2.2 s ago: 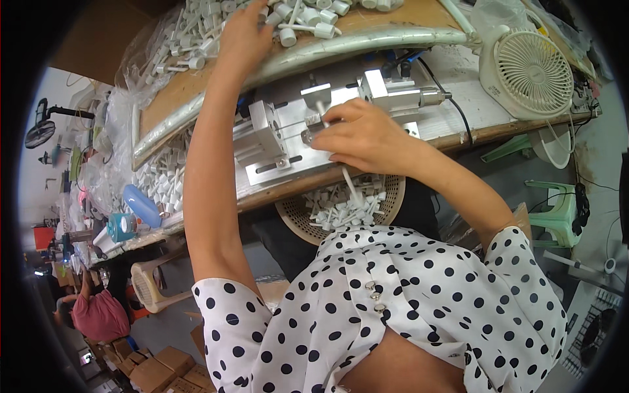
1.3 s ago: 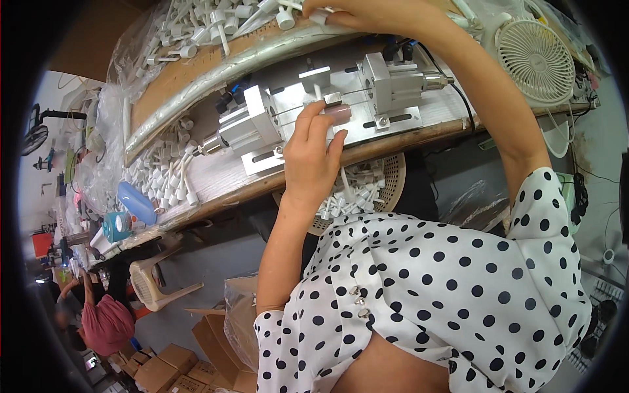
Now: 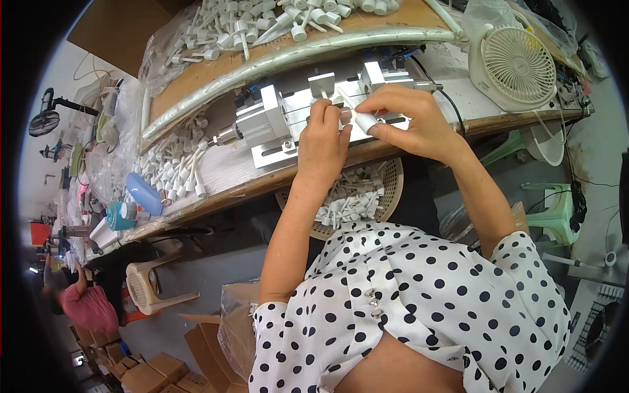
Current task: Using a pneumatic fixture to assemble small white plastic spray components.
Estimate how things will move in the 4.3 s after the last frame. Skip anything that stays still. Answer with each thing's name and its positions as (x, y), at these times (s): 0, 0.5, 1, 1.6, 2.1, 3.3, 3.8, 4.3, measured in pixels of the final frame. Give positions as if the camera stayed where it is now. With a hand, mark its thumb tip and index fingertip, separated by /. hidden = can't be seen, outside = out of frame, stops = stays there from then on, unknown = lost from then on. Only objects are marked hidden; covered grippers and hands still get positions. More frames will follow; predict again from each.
white plastic spray nozzle: (325, 96) (318, 140) (305, 156) hidden hidden hidden hidden hidden
white plastic spray nozzle: (362, 118) (340, 115) (321, 99) hidden hidden hidden hidden hidden
white plastic spray nozzle: (299, 30) (299, 30) (299, 30) (304, 36) (322, 100) (335, 112) (332, 128) hidden
white plastic spray nozzle: hidden hidden hidden hidden (218, 31) (221, 52) (216, 82) (320, 104)
left hand: (346, 129)/(338, 115) (335, 148)/(323, 136) (316, 165)/(304, 151) (232, 41)/(243, 31) (226, 35)/(223, 29) (231, 50)/(224, 43) (224, 88)/(218, 86) (341, 132)/(336, 119)
right hand: (372, 130)/(362, 112) (350, 125)/(346, 114) (338, 129)/(335, 123) (316, 47)/(315, 40) (337, 130)/(339, 126) (342, 123)/(343, 106) (317, 105)/(313, 89) (313, 23)/(306, 18)

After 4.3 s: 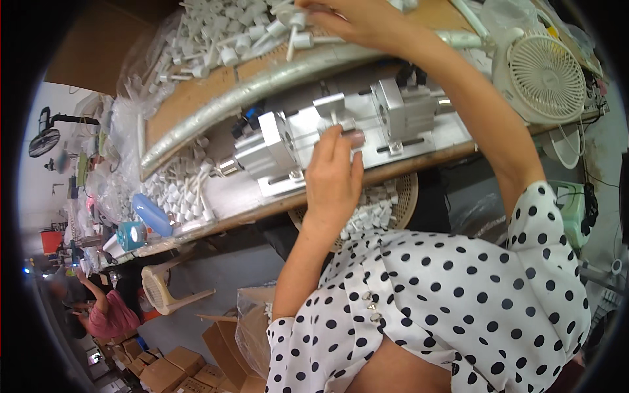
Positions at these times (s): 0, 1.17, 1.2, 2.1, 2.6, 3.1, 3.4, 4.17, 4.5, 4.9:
white plastic spray nozzle: (298, 20) (338, 114) (338, 114) (353, 172) hidden hidden hidden hidden hidden hidden
white plastic spray nozzle: hidden (272, 121) (273, 126) (317, 182) (338, 114) (370, 200) hidden hidden hidden hidden
white plastic spray nozzle: hidden hidden hidden (297, 38) (355, 47) (343, 120) (339, 117) hidden hidden hidden
white plastic spray nozzle: hidden hidden hidden hidden hidden (283, 19) (269, 36) (339, 120) (348, 156) hidden
white plastic spray nozzle: hidden hidden hidden hidden hidden hidden hidden (348, 53) (374, 143) (339, 112)
left hand: (359, 151)/(353, 138) (281, 127)/(270, 114) (282, 133)/(272, 120) (327, 185)/(319, 172) (361, 150)/(353, 137) (295, 19)/(268, 15) (272, 40)/(260, 31) (345, 162)/(350, 137) (328, 74)/(319, 52) (318, 23)/(300, 19)
right hand: (324, 24)/(315, 17) (349, 160)/(352, 145) (349, 160)/(352, 144) (313, 40)/(306, 31) (360, 61)/(345, 49) (354, 162)/(351, 148) (352, 158)/(352, 144) (354, 56)/(337, 39) (382, 147)/(375, 131) (355, 152)/(356, 144)

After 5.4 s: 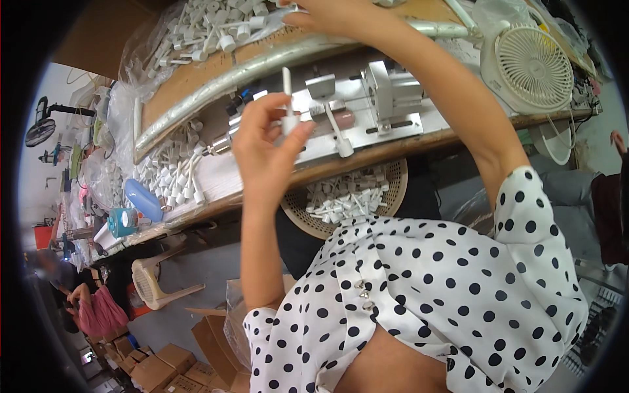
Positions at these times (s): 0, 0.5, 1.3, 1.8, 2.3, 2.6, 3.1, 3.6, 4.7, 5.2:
white plastic spray nozzle: (289, 116) (320, 104) hidden hidden hidden hidden hidden hidden hidden hidden
white plastic spray nozzle: hidden (309, 39) (323, 102) (344, 153) hidden hidden hidden hidden hidden hidden
white plastic spray nozzle: hidden hidden (247, 23) (312, 136) (319, 102) (322, 100) hidden hidden hidden hidden
white plastic spray nozzle: hidden hidden hidden (239, 31) (284, 27) (372, 56) (322, 100) (329, 139) hidden hidden
white plastic spray nozzle: hidden hidden hidden hidden hidden hidden (221, 52) (292, 126) (351, 176) hidden
white plastic spray nozzle: hidden hidden hidden hidden hidden hidden hidden hidden (326, 116) (334, 131)
white plastic spray nozzle: hidden hidden hidden hidden hidden hidden hidden (206, 61) (203, 62) (252, 123)
left hand: (307, 125)/(288, 97) (348, 138)/(338, 122) (259, 21)/(244, 18) (311, 148)/(306, 128) (330, 146)/(334, 124) (332, 138)/(329, 112) (232, 48)/(223, 49) (302, 134)/(294, 118) (205, 60)/(201, 54) (268, 127)/(252, 116)
right hand: (291, 24)/(288, 14) (308, 52)/(309, 35) (338, 145)/(339, 134) (240, 38)/(236, 26) (296, 32)/(287, 28) (367, 66)/(357, 49) (337, 135)/(341, 132) (291, 14)/(292, 6) (335, 145)/(327, 132) (316, 89)/(309, 80)

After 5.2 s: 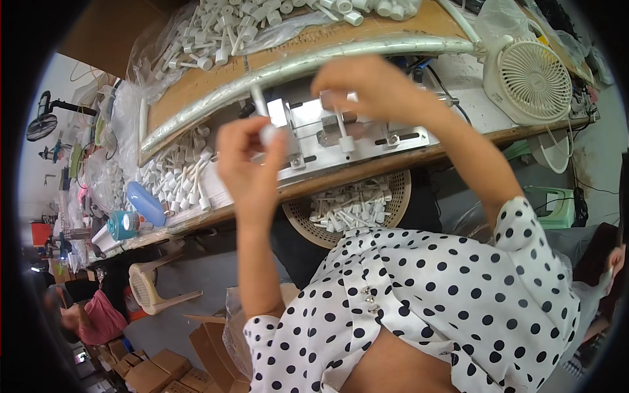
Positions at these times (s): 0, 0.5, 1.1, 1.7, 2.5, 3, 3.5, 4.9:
white plastic spray nozzle: (266, 128) (335, 113) (346, 161) hidden hidden hidden hidden hidden
white plastic spray nozzle: hidden hidden (324, 73) (332, 112) hidden hidden hidden hidden
white plastic spray nozzle: hidden hidden hidden (220, 61) (222, 72) (209, 77) (213, 75) (333, 108)
left hand: (280, 133)/(264, 121) (358, 147)/(351, 138) (348, 158)/(337, 144) (225, 62)/(220, 53) (228, 73)/(220, 71) (216, 67)/(211, 73) (218, 64)/(212, 73) (354, 140)/(348, 126)
right hand: (329, 97)/(321, 88) (312, 21)/(316, 16) (330, 79)/(330, 68) (347, 152)/(351, 144) outside outside outside (346, 21)/(347, 13)

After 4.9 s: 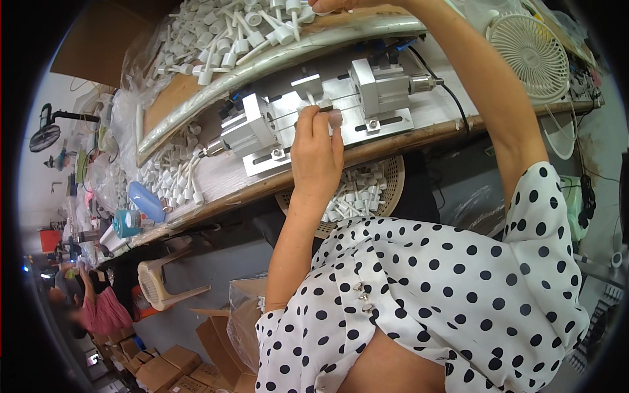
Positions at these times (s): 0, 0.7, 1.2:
white plastic spray nozzle: (312, 100) (325, 112) hidden
white plastic spray nozzle: hidden (354, 73) (310, 102)
left hand: (335, 129)/(327, 116) (323, 126)/(317, 122) (282, 30)/(268, 23)
right hand: (317, 14)/(319, 6) (353, 87)/(351, 69) (322, 149)/(325, 130)

